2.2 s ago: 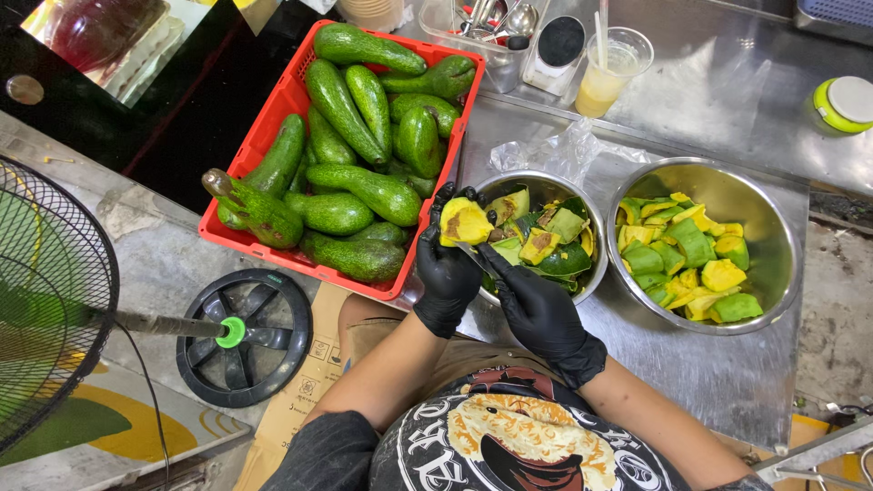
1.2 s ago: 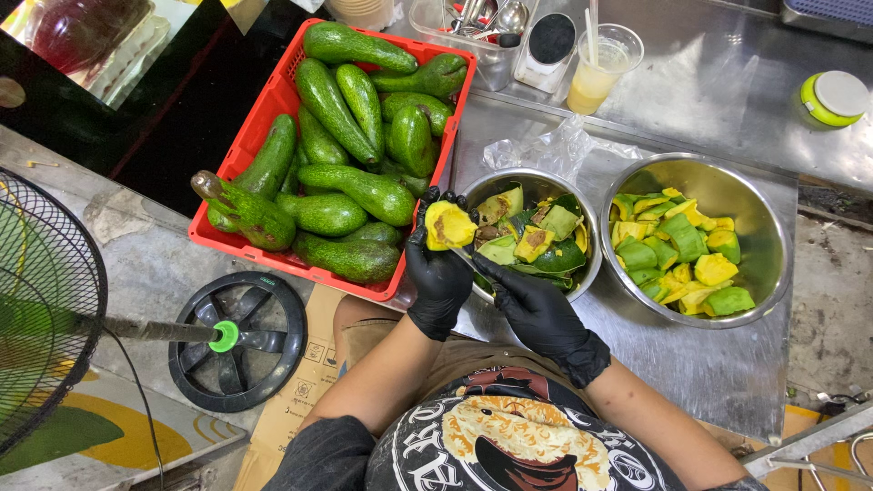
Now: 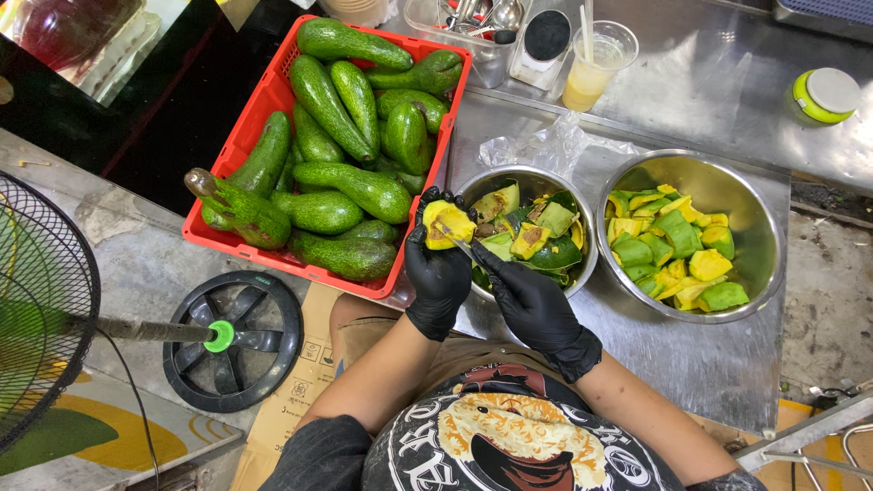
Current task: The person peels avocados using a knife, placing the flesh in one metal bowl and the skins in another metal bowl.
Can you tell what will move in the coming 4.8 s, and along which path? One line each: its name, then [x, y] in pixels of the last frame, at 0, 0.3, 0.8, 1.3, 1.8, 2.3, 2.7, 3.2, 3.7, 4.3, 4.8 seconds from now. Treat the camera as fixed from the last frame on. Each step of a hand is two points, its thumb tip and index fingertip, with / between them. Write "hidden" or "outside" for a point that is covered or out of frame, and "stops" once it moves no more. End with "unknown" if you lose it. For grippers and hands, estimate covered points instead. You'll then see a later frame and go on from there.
yellow-handled knife: [464, 247] [467, 254] [475, 253] [521, 227] [535, 184] [571, 179] [605, 190] [738, 317] [732, 348] [679, 325] [623, 310]
rounded peeled avocado chunk: [446, 225] [448, 224] [446, 226] [420, 222] [424, 225] [430, 226] [456, 227] [585, 177] [643, 206] stops
flat yellow avocado slice: [529, 240] [529, 240] [529, 240] [529, 240] [529, 240] [529, 240] [529, 240] [529, 240] [529, 240] [525, 241] [514, 212]
left hand: [416, 227]/[433, 193] [417, 225]/[435, 191] [419, 222]/[436, 194] [391, 218]/[401, 192] [394, 219]/[407, 198] [400, 215]/[419, 199] [412, 201]/[460, 187] [577, 149]/[603, 143] [517, 228]/[509, 219] [517, 260]/[514, 226] [513, 230]/[514, 209]
right hand: [493, 288]/[480, 253] [490, 289]/[478, 253] [494, 288]/[483, 248] [527, 244]/[522, 210] [540, 196]/[518, 188] [590, 189]/[561, 177] [627, 219]/[612, 181] [754, 301]/[739, 271] [748, 335]/[736, 305] [673, 339]/[672, 308] [630, 331]/[620, 303]

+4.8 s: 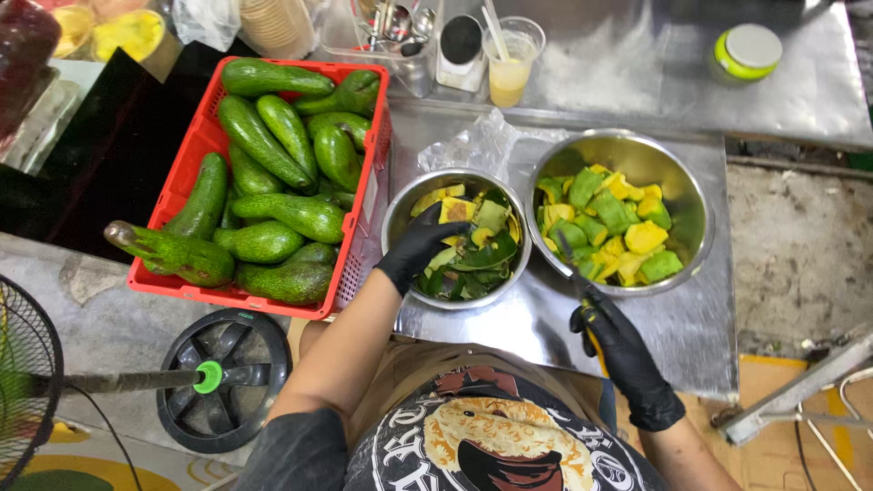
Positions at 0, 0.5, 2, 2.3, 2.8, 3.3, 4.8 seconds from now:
yellow-handled knife: [581, 293] [503, 272] [511, 273] [508, 271] [507, 267] [505, 262] [496, 260]
flat yellow avocado slice: [456, 214] [450, 227] [467, 248] stops
left hand: [464, 231]/[464, 210] [422, 205]/[452, 181] [448, 225]/[471, 211] [448, 224]/[473, 215] [448, 224]/[470, 212] [445, 225]/[470, 211] [441, 226]/[465, 208]
right hand: [589, 313]/[578, 286] [529, 310]/[511, 268] [540, 307]/[517, 268] [538, 305]/[515, 266] [535, 302]/[513, 262] [529, 298]/[512, 259] [516, 291]/[502, 254]

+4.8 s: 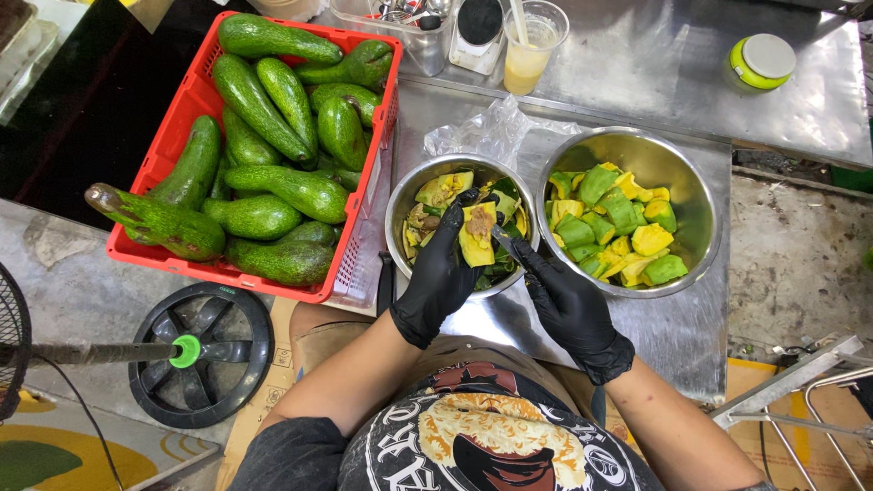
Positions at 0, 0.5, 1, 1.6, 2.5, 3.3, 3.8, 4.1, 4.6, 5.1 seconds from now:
yellow-handled knife: [511, 250] [517, 274] [528, 274] [567, 313] [626, 316] [526, 271] [536, 229] [559, 234] [554, 275] [546, 296]
flat yellow avocado slice: [477, 233] [473, 230] [450, 219] [440, 210] hidden hidden hidden hidden hidden hidden
long avocado with brown tip: [161, 224] [161, 224] [161, 224] [161, 224] [161, 224] [161, 224] [161, 224] [161, 224] [199, 202] [262, 191]
left hand: [454, 211]/[480, 194] [456, 212]/[469, 192] [430, 201]/[449, 182] [415, 191]/[431, 172] [574, 146]/[588, 139] [314, 188]/[366, 156] [250, 225]/[306, 189] [192, 207]/[182, 175] [248, 239]/[195, 210] [303, 209]/[237, 133]
right hand: [528, 282]/[518, 244] [520, 284]/[509, 253] [540, 265]/[525, 287] [583, 308]/[567, 327] [636, 314]/[600, 304] [552, 294]/[528, 282] [552, 240]/[531, 226] [560, 259]/[552, 219] [557, 298]/[550, 265] [558, 302]/[538, 281]

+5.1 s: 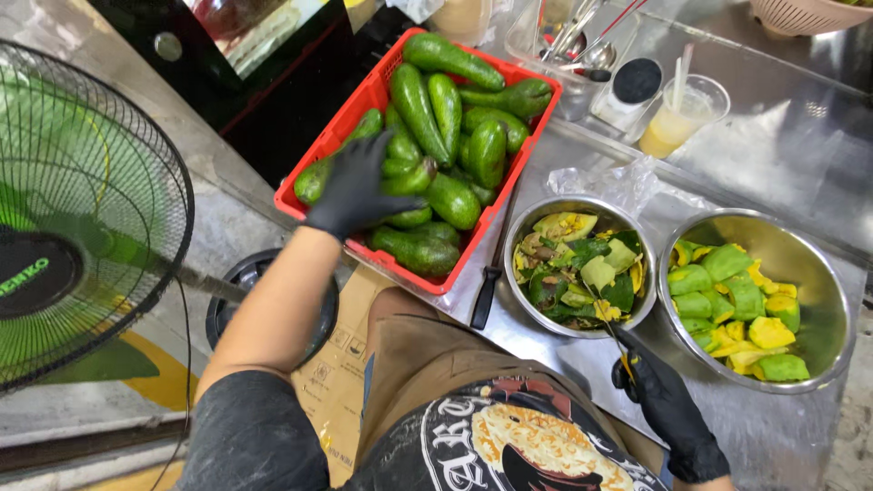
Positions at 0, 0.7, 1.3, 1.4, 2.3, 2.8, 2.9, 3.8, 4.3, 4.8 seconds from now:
yellow-handled knife: [621, 348] [665, 387] [593, 303] [589, 297] [578, 301] [577, 287] [580, 293] [568, 300] [561, 306] [622, 287]
long avocado with brown tip: [396, 180] [366, 209] stops
stubby avocado with cut end: [487, 151] [498, 108] [582, 245] [584, 248] [565, 252] [575, 257] [577, 258] [573, 269] [567, 269] [563, 279]
left hand: [418, 205]/[387, 129] [492, 114]/[486, 99] [554, 272]/[553, 218] [563, 281]/[560, 222] [555, 284]/[542, 228] [552, 294]/[545, 229] [560, 298]/[547, 227] [546, 306]/[546, 245] [545, 306]/[546, 243] [546, 310]/[546, 253]
right hand: [633, 357]/[615, 331] [667, 381]/[639, 365] [603, 321]/[600, 273] [601, 315]/[599, 271] [584, 306]/[574, 273] [580, 289]/[570, 275] [583, 290]/[573, 275] [574, 302]/[568, 279] [570, 301]/[562, 286] [593, 282]/[593, 261]

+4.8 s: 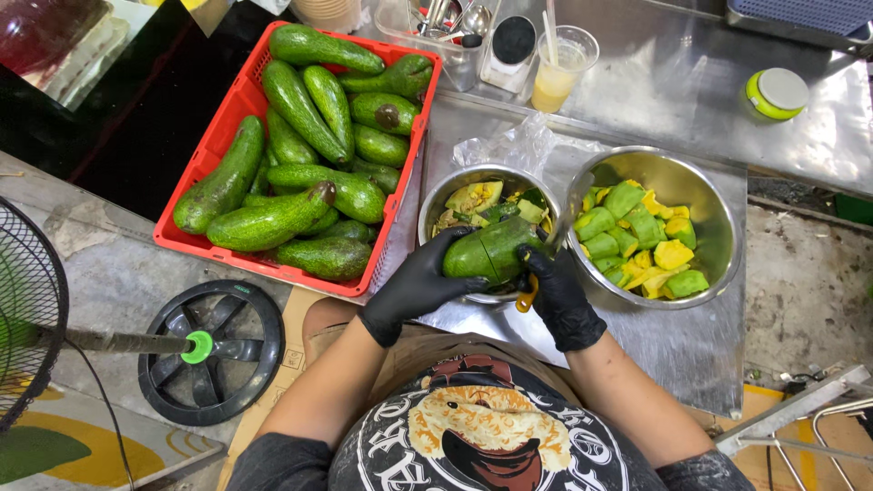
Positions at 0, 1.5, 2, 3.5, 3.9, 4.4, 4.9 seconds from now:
yellow-handled knife: [548, 248] [481, 239] [474, 223] [488, 230] [509, 273] [486, 260] [462, 246]
stubby avocado with cut end: [491, 252] [449, 224] [442, 225] [419, 216] [424, 218] [412, 209] [412, 210]
left hand: [481, 286]/[472, 230] [460, 238]/[453, 204] [442, 230]/[444, 199] [424, 237]/[425, 198] [446, 252]/[423, 187] [411, 215]/[417, 184] [381, 213]/[422, 186]
right hand: [522, 249]/[519, 229] [485, 260]/[489, 221] [486, 252]/[489, 211] [484, 218]/[470, 208] [510, 268]/[486, 243] [489, 285]/[479, 243] [480, 275]/[476, 232]

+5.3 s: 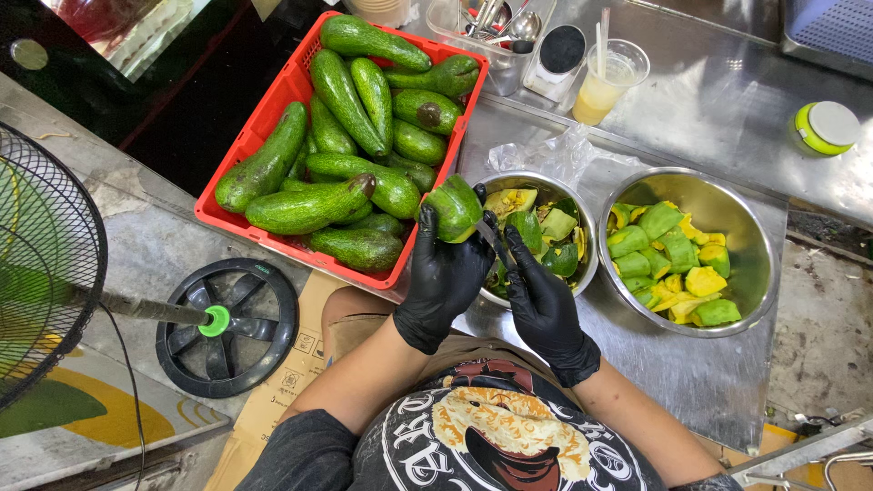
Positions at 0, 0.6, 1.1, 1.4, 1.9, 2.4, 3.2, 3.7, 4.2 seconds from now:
yellow-handled knife: [495, 244] [501, 246] [531, 250] [545, 258] [515, 217] [470, 225] [517, 245] [540, 226] [498, 218]
stubby avocado with cut end: [453, 209] [463, 215] [474, 226] [466, 227] [460, 210] [461, 210] [464, 215] [464, 214] [455, 212]
left hand: [421, 208]/[470, 186] [450, 222]/[460, 189] [445, 236]/[475, 193] [463, 224]/[481, 208] [431, 206]/[458, 192] [440, 216]/[454, 190] [455, 209]/[471, 196] [436, 211]/[469, 189] [453, 220]/[448, 190]
right hand: [508, 277]/[510, 233] [506, 269]/[508, 223] [535, 248]/[520, 228] [540, 238]/[530, 217] [513, 231]/[515, 196] [483, 254]/[487, 207] [520, 240]/[509, 213] [551, 214]/[537, 208] [497, 240]/[506, 200]

